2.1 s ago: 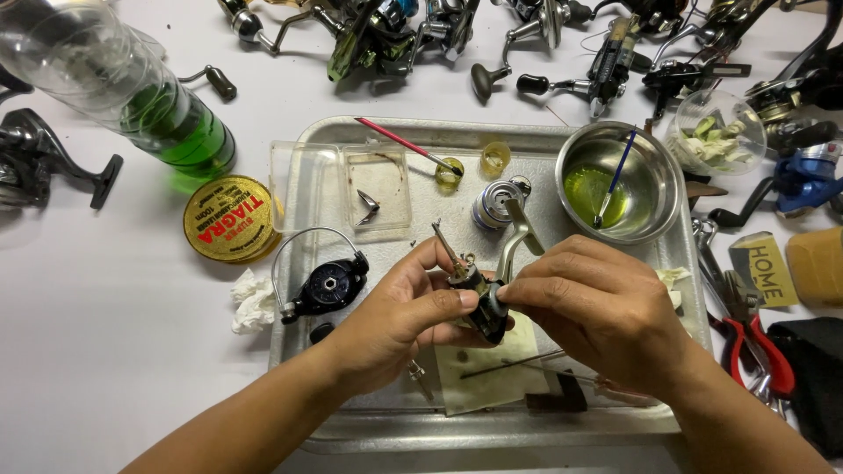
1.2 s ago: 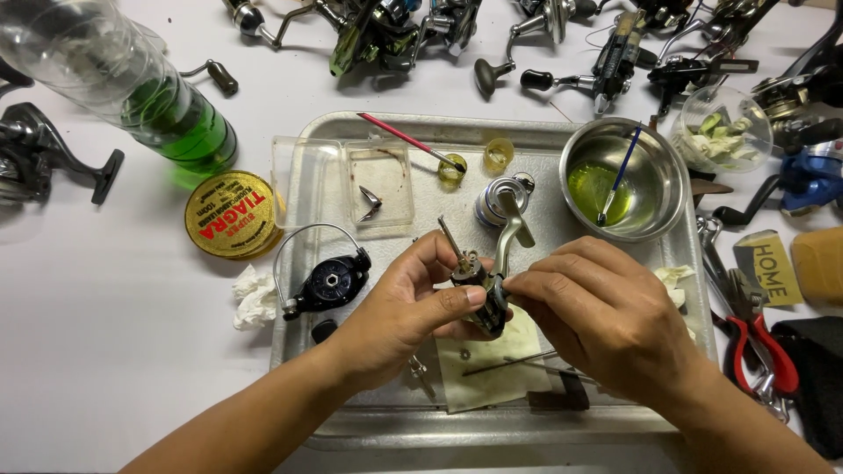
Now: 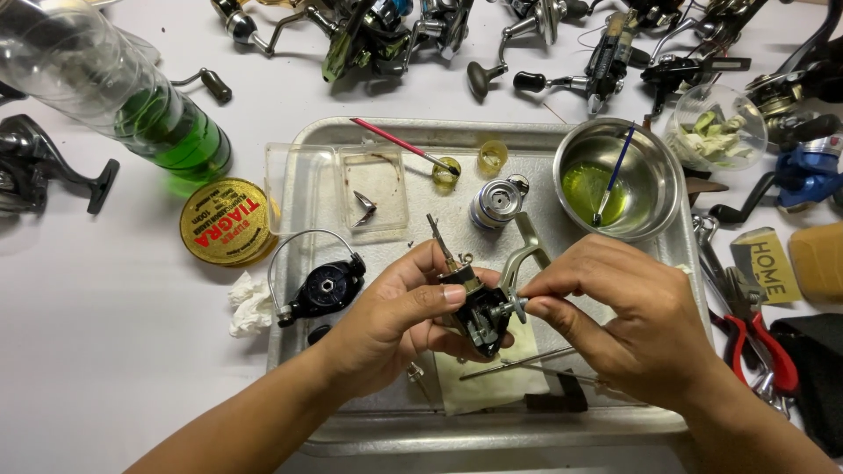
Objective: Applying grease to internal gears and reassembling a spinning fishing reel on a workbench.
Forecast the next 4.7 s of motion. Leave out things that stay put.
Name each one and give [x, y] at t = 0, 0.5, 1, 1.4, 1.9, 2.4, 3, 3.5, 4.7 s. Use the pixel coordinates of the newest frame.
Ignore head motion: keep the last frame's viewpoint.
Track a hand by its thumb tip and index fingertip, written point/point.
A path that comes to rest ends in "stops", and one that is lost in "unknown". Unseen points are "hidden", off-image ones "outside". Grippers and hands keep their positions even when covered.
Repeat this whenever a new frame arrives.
grey round drive gear: [519, 307] [507, 314] [496, 312] [496, 308] [498, 309] [498, 310] [513, 311] [509, 312] [498, 299]
left hand: [461, 293]/[449, 282] [467, 300]/[455, 290] [471, 300]/[458, 291] [468, 298]/[452, 293] [469, 298]/[447, 289] [474, 302]/[454, 292] [468, 298]/[465, 285] [472, 300]/[464, 292] [468, 292]/[458, 279]
right hand: [527, 301]/[528, 296] [521, 316]/[524, 303] [509, 321]/[510, 302] [511, 310]/[509, 297] [511, 308]/[509, 299] [511, 311]/[511, 299] [524, 311]/[528, 299] [523, 316]/[527, 304] [522, 309]/[511, 291]

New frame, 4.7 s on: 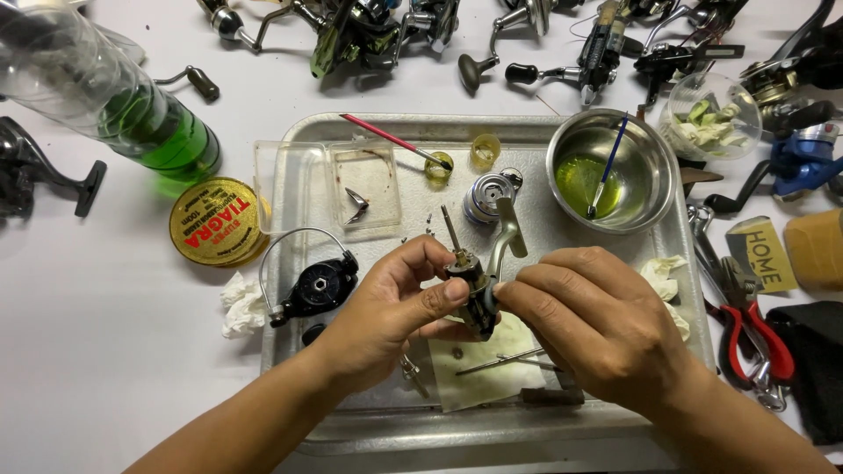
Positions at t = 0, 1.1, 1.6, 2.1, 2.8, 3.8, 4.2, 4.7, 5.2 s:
open spinning reel body with shaft: [476, 292] [476, 317] [480, 321] [480, 314] [486, 312] [486, 310] [488, 311] [492, 308] [487, 303]
grey round drive gear: [491, 295] [502, 319] [503, 321] [501, 318] [509, 318] [513, 315] [512, 315] [516, 317] [511, 311]
left hand: [462, 287]/[453, 275] [462, 285]/[472, 295] [464, 291]/[463, 297] [464, 295]/[461, 289] [465, 334]/[484, 292] [468, 321]/[505, 292] [468, 321]/[496, 298] [474, 328]/[482, 295] [478, 335]/[471, 288]
right hand: [515, 304]/[505, 286] [513, 320]/[518, 307] [513, 322]/[517, 308] [509, 324]/[515, 310] [520, 323]/[525, 308] [525, 313]/[529, 306] [524, 317]/[531, 306] [530, 319]/[537, 308] [521, 317]/[531, 303]

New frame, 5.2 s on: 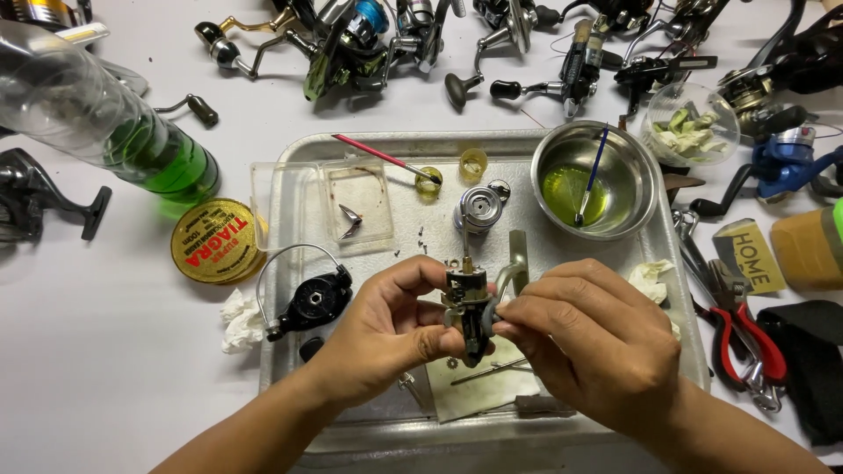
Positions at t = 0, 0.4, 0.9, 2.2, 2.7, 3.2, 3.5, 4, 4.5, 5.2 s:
left hand: [460, 342]/[456, 297] [457, 347]/[445, 288] [464, 352]/[450, 292] [467, 352]/[463, 295] [463, 348]/[451, 294] [465, 354]/[449, 295] [463, 351]/[449, 292] [459, 345]/[445, 287] [458, 342]/[446, 292] [453, 327]/[464, 286]
right hand: [498, 323]/[508, 309] [495, 315]/[505, 309] [504, 323]/[510, 306] [518, 336]/[515, 316] [507, 336]/[506, 319] [498, 328]/[501, 314] [496, 321]/[501, 311] [493, 310]/[501, 303] [499, 317]/[498, 304] [515, 315]/[502, 303]

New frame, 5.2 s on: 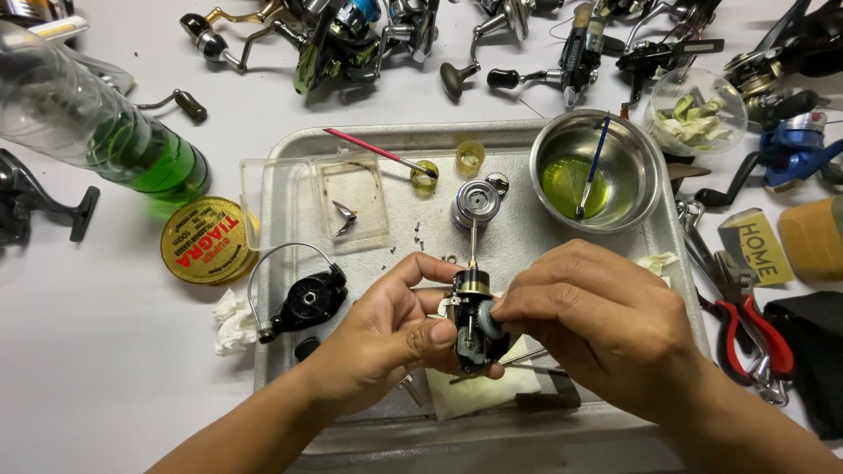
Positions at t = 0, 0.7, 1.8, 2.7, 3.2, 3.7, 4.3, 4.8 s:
grey round drive gear: [489, 319] [505, 322] [502, 331] [492, 322] [490, 324] [493, 306] [506, 312] [498, 311]
left hand: [449, 328]/[461, 285] [452, 325]/[461, 290] [457, 332]/[468, 294] [456, 326]/[458, 287] [456, 328]/[457, 287] [456, 328]/[454, 275] [467, 347]/[455, 277] [467, 348]/[448, 285]
right hand: [513, 318]/[499, 304] [534, 330]/[520, 312] [540, 340]/[511, 317] [517, 325]/[503, 311] [516, 329]/[502, 314] [507, 309]/[511, 299] [518, 316]/[526, 305] [506, 314]/[517, 307]

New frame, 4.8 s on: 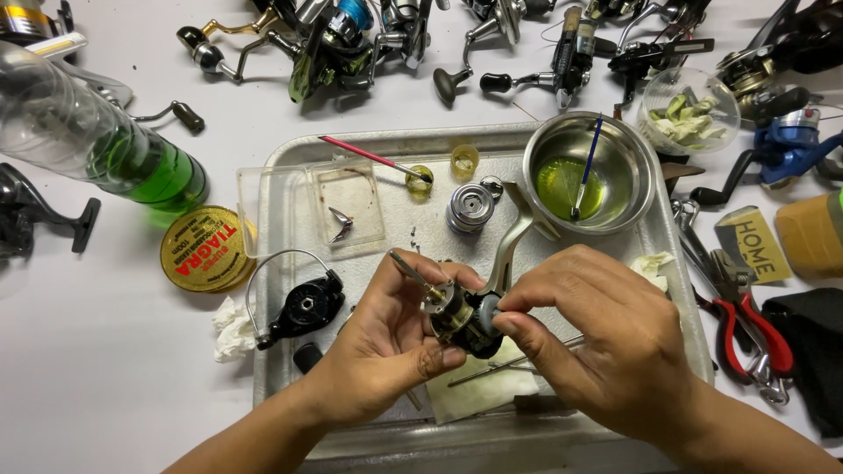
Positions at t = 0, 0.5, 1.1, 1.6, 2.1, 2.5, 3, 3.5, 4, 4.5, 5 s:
open spinning reel body with shaft: [465, 317] [466, 319] [469, 316] [468, 308] [471, 321] [477, 337] [471, 338] [471, 345] [466, 331] [455, 306] [454, 321]
grey round drive gear: [489, 315] [486, 315] [489, 312] [483, 304] [488, 314] [502, 325] [494, 332] [484, 338] [480, 326] [471, 306] [458, 308]
left hand: [459, 352]/[440, 289] [463, 353]/[443, 291] [460, 351]/[447, 285] [458, 339]/[458, 281] [452, 365]/[434, 303] [465, 395]/[443, 326] [458, 382]/[436, 333] [462, 395]/[449, 346] [463, 381]/[436, 324] [434, 330]/[446, 275] [437, 319]/[482, 277]
right hand: [496, 318]/[507, 310] [491, 318]/[503, 311] [497, 316]/[507, 305] [497, 304]/[498, 293] [497, 316]/[501, 302] [513, 330]/[518, 318] [505, 341]/[516, 333] [501, 357]/[507, 344] [490, 334]/[489, 324] [500, 326]/[479, 296] [593, 267]/[596, 244]

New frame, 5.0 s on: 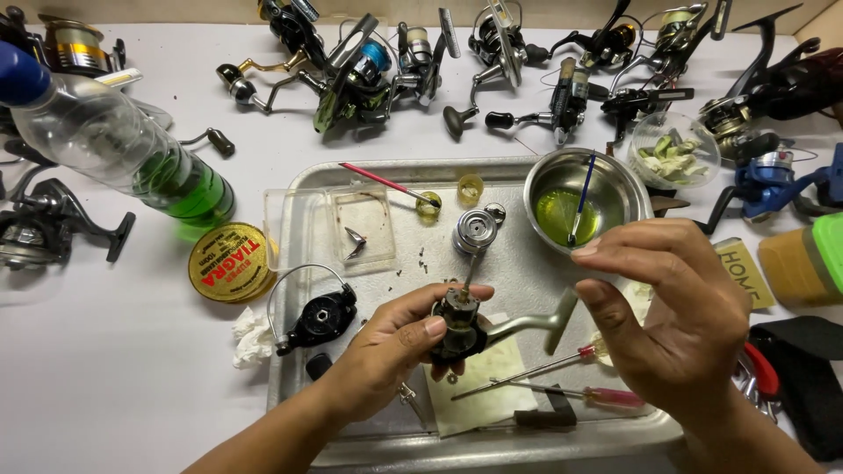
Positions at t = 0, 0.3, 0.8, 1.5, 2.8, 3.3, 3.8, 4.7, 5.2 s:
open spinning reel body with shaft: [460, 329] [453, 360] [447, 318] [437, 317] [436, 319] [435, 321] [435, 319] [433, 311] [433, 312]
grey round drive gear: [464, 316] [458, 318] [449, 321] [437, 319] [433, 323] [435, 324] [435, 324] [430, 314] [431, 316]
left hand: [445, 325]/[485, 292] [458, 337]/[495, 332] [441, 318]/[464, 288] [444, 326]/[446, 297] [445, 328]/[442, 300] [445, 332]/[443, 301] [445, 332]/[440, 302] [440, 320]/[438, 292] [441, 321]/[437, 295]
right hand: [583, 281]/[585, 261] [503, 336]/[500, 315] [490, 311]/[492, 301] [481, 321]/[484, 317] [481, 323]/[483, 332] [484, 320]/[480, 330] [484, 320]/[480, 327] [479, 322]/[480, 311] [476, 320]/[481, 316]

